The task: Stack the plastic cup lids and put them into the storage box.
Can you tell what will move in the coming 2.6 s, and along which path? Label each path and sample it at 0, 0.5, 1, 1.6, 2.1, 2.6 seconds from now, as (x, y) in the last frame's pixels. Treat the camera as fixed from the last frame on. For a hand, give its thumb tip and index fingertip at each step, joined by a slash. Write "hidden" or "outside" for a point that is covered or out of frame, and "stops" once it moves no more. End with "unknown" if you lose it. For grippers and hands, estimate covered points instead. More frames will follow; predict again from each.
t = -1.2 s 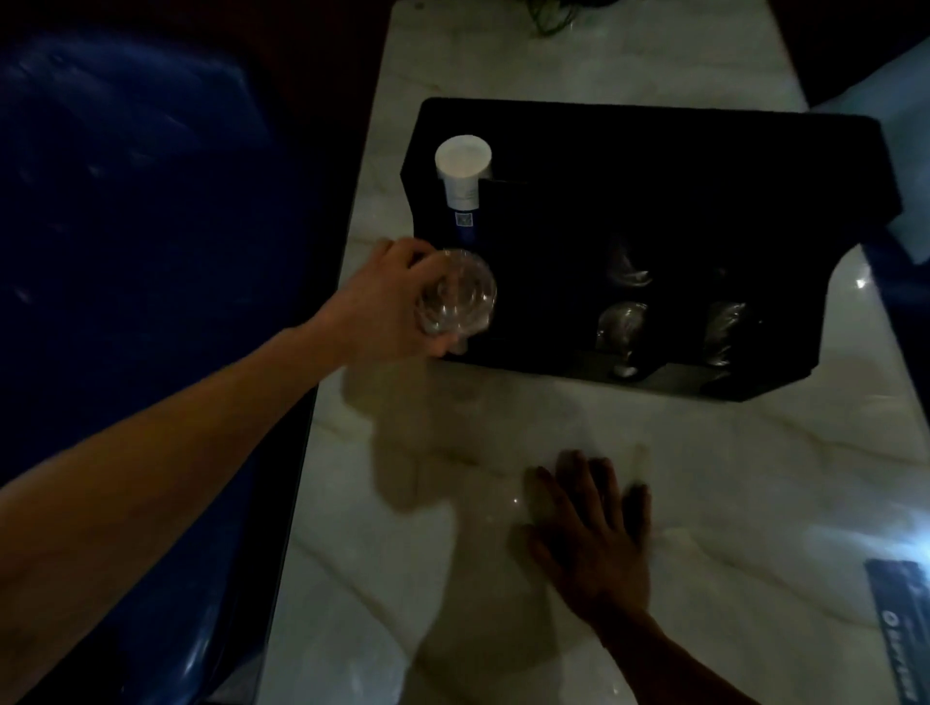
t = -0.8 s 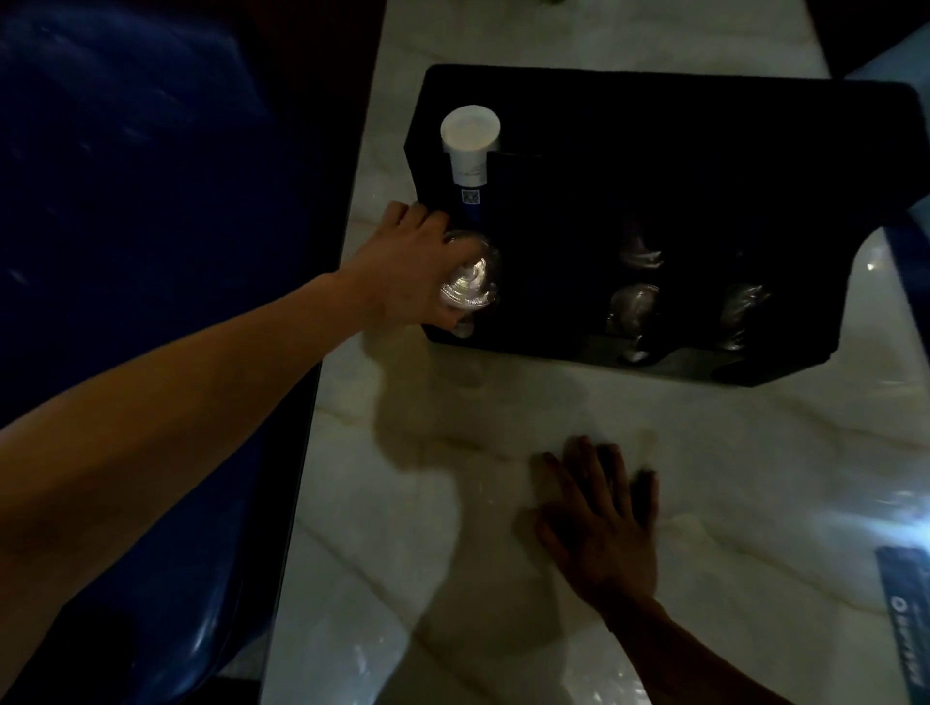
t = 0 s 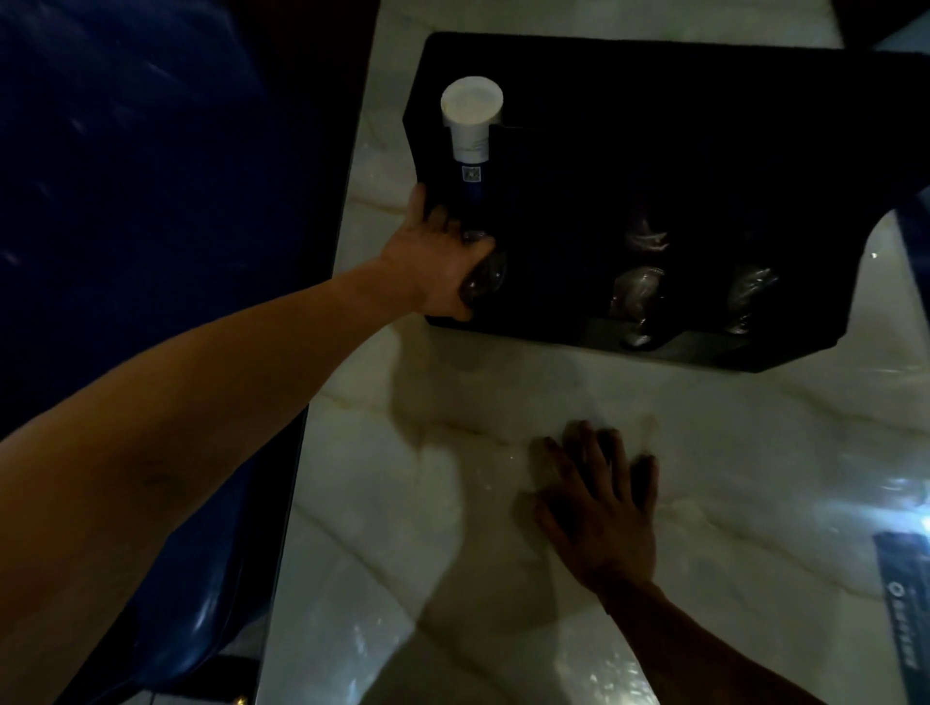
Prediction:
left hand: (465, 314)/(480, 236) (465, 287)/(467, 241) (459, 296)/(461, 265) (462, 297)/(467, 266) (468, 301)/(470, 278) (464, 294)/(478, 255)

